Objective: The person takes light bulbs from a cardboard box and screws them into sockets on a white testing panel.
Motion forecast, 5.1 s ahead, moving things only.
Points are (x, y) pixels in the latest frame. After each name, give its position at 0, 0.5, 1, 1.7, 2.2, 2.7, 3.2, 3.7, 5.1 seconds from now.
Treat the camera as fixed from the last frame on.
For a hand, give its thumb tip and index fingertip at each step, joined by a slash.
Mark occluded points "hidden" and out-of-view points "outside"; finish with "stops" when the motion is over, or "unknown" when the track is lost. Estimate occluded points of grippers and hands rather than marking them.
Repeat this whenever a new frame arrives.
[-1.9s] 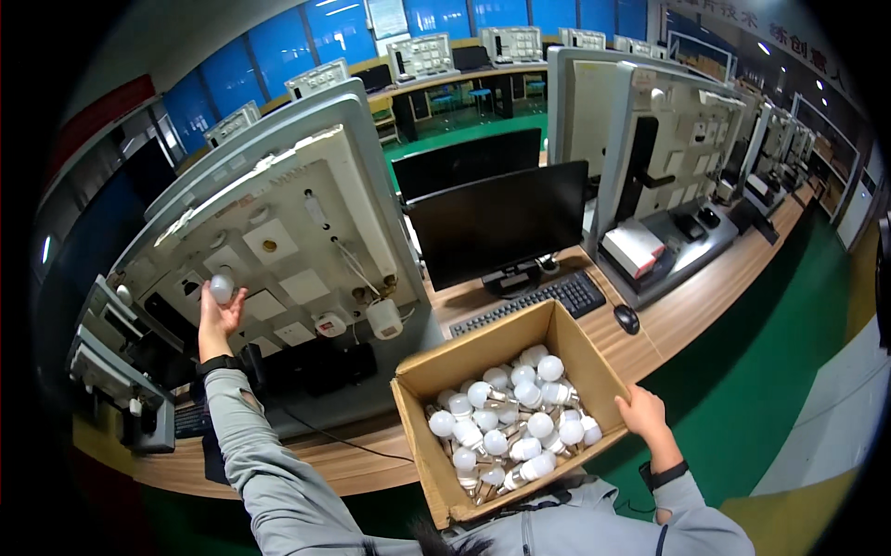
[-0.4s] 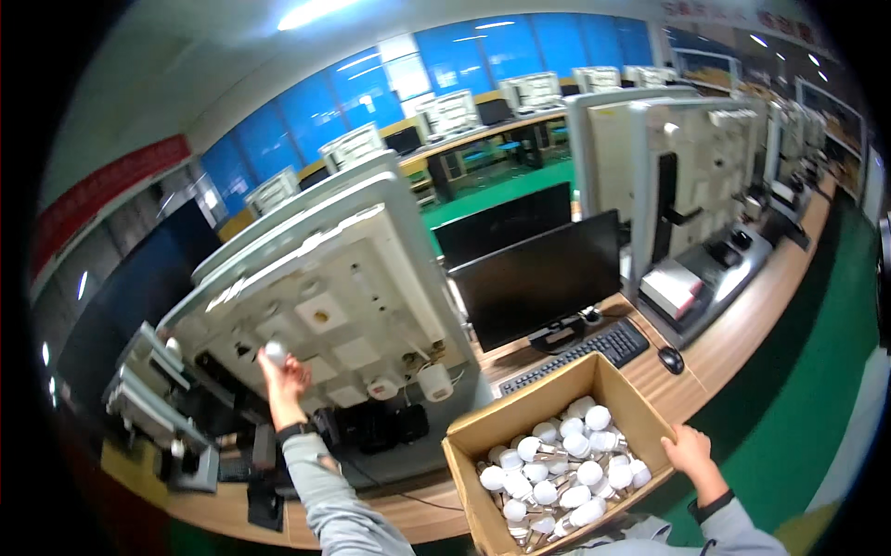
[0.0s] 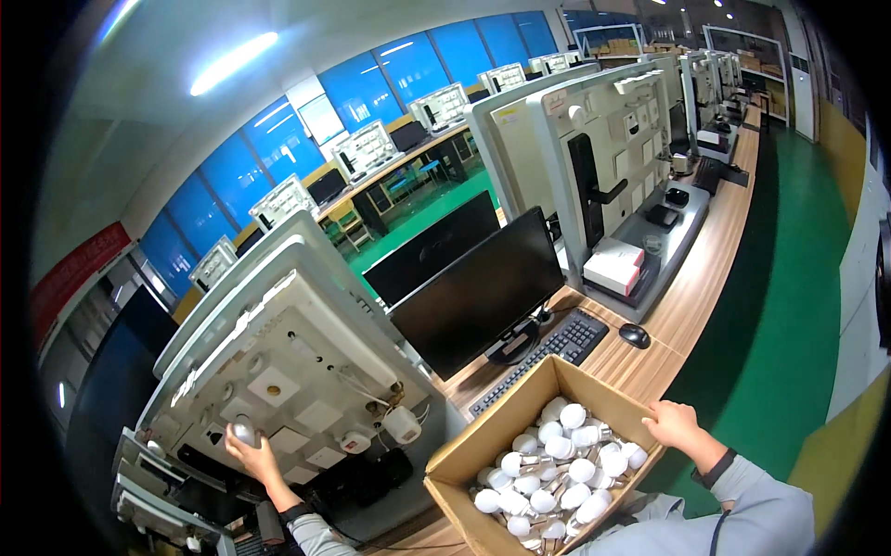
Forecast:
cardboard box of light bulbs: (546, 464) (551, 458) (552, 456) (547, 469) (540, 479) (550, 482) (540, 519) outside outside
white light bulb: (244, 431) (239, 441) (245, 437) (492, 517) hidden hidden hidden hidden hidden
left hand: (252, 434)/(224, 427) (240, 430)/(238, 448) (226, 433)/(253, 449) (494, 531)/(477, 513) (504, 553)/(458, 537) outside outside outside outside
right hand: (645, 423)/(653, 415) (645, 428)/(653, 419) (645, 425)/(654, 418) (646, 423)/(652, 414) (646, 420)/(648, 407) (641, 415)/(629, 411) (631, 438)/(619, 437) (593, 492)/(584, 487) (536, 546)/(537, 537)

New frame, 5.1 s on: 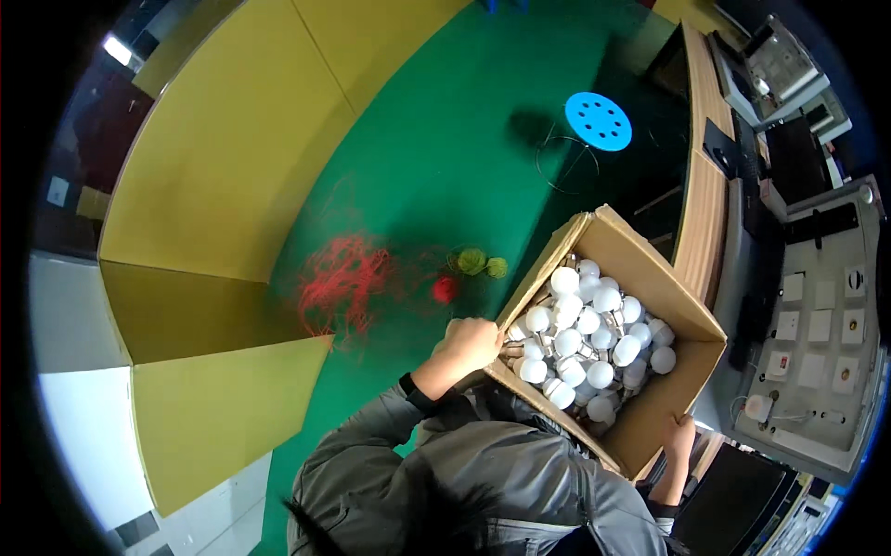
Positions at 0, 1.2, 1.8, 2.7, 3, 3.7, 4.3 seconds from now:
cardboard box of light bulbs: (604, 342) (539, 157) (486, 83) (481, 94) (480, 103) (459, 99) (469, 101)
left hand: (503, 335)/(484, 343) (463, 188)/(451, 205) (414, 110)/(405, 118) (413, 105)/(402, 111) (416, 102)/(407, 108) (407, 82)/(404, 86) (407, 90)/(401, 97)
right hand: (670, 415)/(670, 420) (613, 168)/(623, 177) (551, 91)/(560, 100) (518, 116)/(523, 127) (509, 138)/(513, 150) (458, 159)/(462, 173) (508, 170)/(515, 187)

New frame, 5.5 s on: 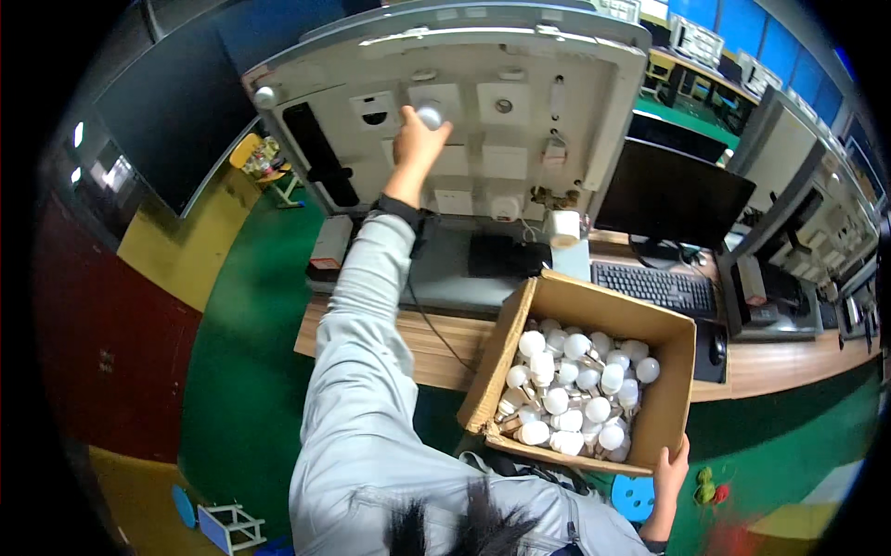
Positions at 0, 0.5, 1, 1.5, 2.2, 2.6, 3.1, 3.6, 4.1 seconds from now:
cardboard box of light bulbs: (585, 378) (610, 369) (617, 372) (619, 373) (620, 372) (619, 372) (621, 371) (625, 371) (640, 366)
white light bulb: (429, 117) (466, 117) (470, 126) (478, 124) (467, 128) (471, 127) (471, 127) (555, 339) hidden
left hand: (451, 122)/(411, 110) (500, 120)/(469, 124) (475, 117)/(506, 128) (517, 130)/(493, 111) (474, 113)/(501, 126) (522, 121)/(494, 129) (490, 111)/(520, 130) (581, 335)/(576, 310) (571, 355)/(554, 314)
right hand: (666, 451)/(682, 433) (688, 436)/(702, 419) (694, 435)/(705, 420) (696, 435)/(708, 420) (698, 434)/(709, 419) (699, 434)/(710, 421) (701, 433)/(711, 418) (700, 432)/(710, 416) (708, 415)/(707, 405)

